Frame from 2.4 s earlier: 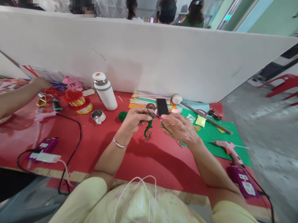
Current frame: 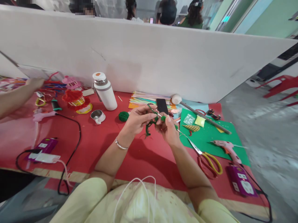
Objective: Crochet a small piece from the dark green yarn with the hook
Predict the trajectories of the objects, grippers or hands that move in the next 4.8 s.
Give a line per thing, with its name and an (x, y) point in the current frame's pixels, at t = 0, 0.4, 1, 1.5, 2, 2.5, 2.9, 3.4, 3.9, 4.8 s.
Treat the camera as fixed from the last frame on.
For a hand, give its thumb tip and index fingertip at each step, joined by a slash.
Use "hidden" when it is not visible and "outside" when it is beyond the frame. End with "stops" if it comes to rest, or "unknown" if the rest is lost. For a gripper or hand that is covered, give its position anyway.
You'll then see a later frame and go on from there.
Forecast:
green-handled crochet hook: (169, 123) (169, 123) (169, 126) (169, 128) (171, 131) (173, 128) (171, 124) (168, 119) (166, 122) (166, 118)
dark green crocheted piece: (150, 125) (151, 125) (148, 124) (151, 127) (150, 127) (154, 133) (152, 125) (151, 119) (151, 115) (153, 113)
left hand: (157, 115)/(156, 108) (155, 117)/(156, 110) (154, 115)/(155, 109) (154, 118)/(156, 113) (152, 119)/(154, 116) (159, 126)/(160, 124) (155, 120)/(155, 122) (151, 117)/(151, 120) (149, 110)/(151, 109) (149, 111)/(153, 104)

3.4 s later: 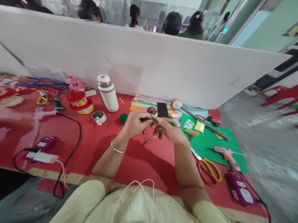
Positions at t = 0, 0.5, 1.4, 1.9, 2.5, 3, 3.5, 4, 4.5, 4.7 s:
green-handled crochet hook: (169, 123) (167, 126) (168, 122) (169, 119) (168, 122) (167, 127) (167, 127) (172, 129) (182, 124) (175, 123)
dark green crocheted piece: (153, 122) (153, 118) (155, 117) (156, 116) (153, 122) (152, 121) (148, 123) (149, 131) (150, 137) (150, 139)
left hand: (153, 120)/(153, 124) (151, 113)/(153, 113) (151, 115)/(156, 108) (152, 115)/(156, 112) (157, 118)/(158, 112) (154, 116)/(152, 113) (153, 117)/(153, 114) (153, 123)/(156, 119) (156, 132)/(158, 132) (159, 131)/(158, 133)

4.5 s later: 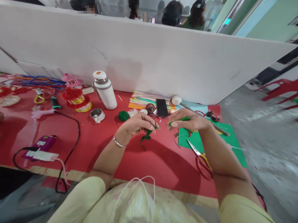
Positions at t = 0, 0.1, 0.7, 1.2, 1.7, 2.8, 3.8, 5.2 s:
green-handled crochet hook: (181, 120) (173, 119) (165, 118) (170, 120) (168, 118) (165, 117) (168, 117) (173, 123)
dark green crocheted piece: (148, 134) (148, 136) (149, 120) (153, 119) (154, 114) (148, 126) (151, 122) (154, 125)
left hand: (154, 129)/(156, 128) (157, 128)/(156, 130) (150, 114)/(152, 116) (150, 111)/(151, 105) (158, 115)/(155, 109) (149, 122)/(153, 117) (147, 121)/(151, 116) (149, 123)/(153, 118)
right hand: (175, 113)/(165, 116) (170, 112)/(159, 119) (162, 116)/(154, 122) (162, 113)/(156, 118) (168, 112)/(156, 117) (163, 114)/(160, 124) (162, 116)/(157, 123) (167, 122)/(160, 127)

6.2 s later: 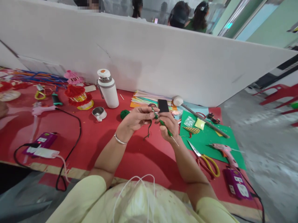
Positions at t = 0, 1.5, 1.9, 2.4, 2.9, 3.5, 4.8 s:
green-handled crochet hook: (166, 129) (176, 128) (182, 129) (178, 132) (177, 132) (178, 133) (174, 126)
dark green crocheted piece: (150, 122) (154, 128) (154, 130) (153, 129) (154, 129) (153, 129) (158, 121)
left hand: (157, 116)/(158, 112) (156, 120)/(156, 119) (156, 124)/(157, 123) (155, 122)/(156, 122) (157, 122)/(155, 123) (156, 123)/(155, 124) (160, 115)/(160, 106)
right hand: (160, 128)/(155, 122) (169, 124)/(165, 122) (172, 130)/(165, 126) (170, 128)/(165, 125) (168, 128)/(165, 126) (170, 131)/(165, 128) (171, 117)/(161, 122)

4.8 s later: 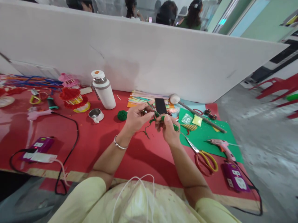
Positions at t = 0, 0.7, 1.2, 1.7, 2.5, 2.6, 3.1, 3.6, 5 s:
green-handled crochet hook: (169, 124) (170, 134) (170, 138) (169, 139) (174, 139) (171, 141) (172, 137) (175, 139) (178, 141)
dark green crocheted piece: (153, 120) (162, 136) (160, 140) (156, 140) (157, 127) (159, 128) (153, 132) (154, 140) (153, 138)
left hand: (155, 113)/(155, 105) (163, 123)/(162, 113) (162, 127)/(160, 116) (161, 126)/(159, 116) (162, 126)/(162, 116) (162, 124)/(161, 114) (159, 125)/(160, 114) (158, 128)/(160, 118) (155, 129)/(159, 123)
right hand: (165, 115)/(156, 121) (199, 142)/(196, 137) unknown

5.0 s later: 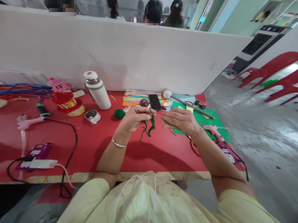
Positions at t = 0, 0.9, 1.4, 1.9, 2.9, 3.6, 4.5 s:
green-handled crochet hook: (173, 126) (183, 125) (167, 127) (173, 123) hidden (167, 115) (180, 147)
dark green crocheted piece: (152, 126) (149, 131) (152, 116) (152, 133) (153, 114) (152, 114) (146, 155)
left hand: (153, 118)/(156, 112) (155, 125)/(158, 122) (157, 113)/(159, 109) (155, 120)/(157, 116) (155, 112)/(157, 115) (152, 112)/(154, 114) (154, 144)/(152, 128)
right hand: (162, 127)/(160, 121) (170, 132)/(164, 128) (162, 118)/(155, 122) (162, 128)/(160, 120) unknown

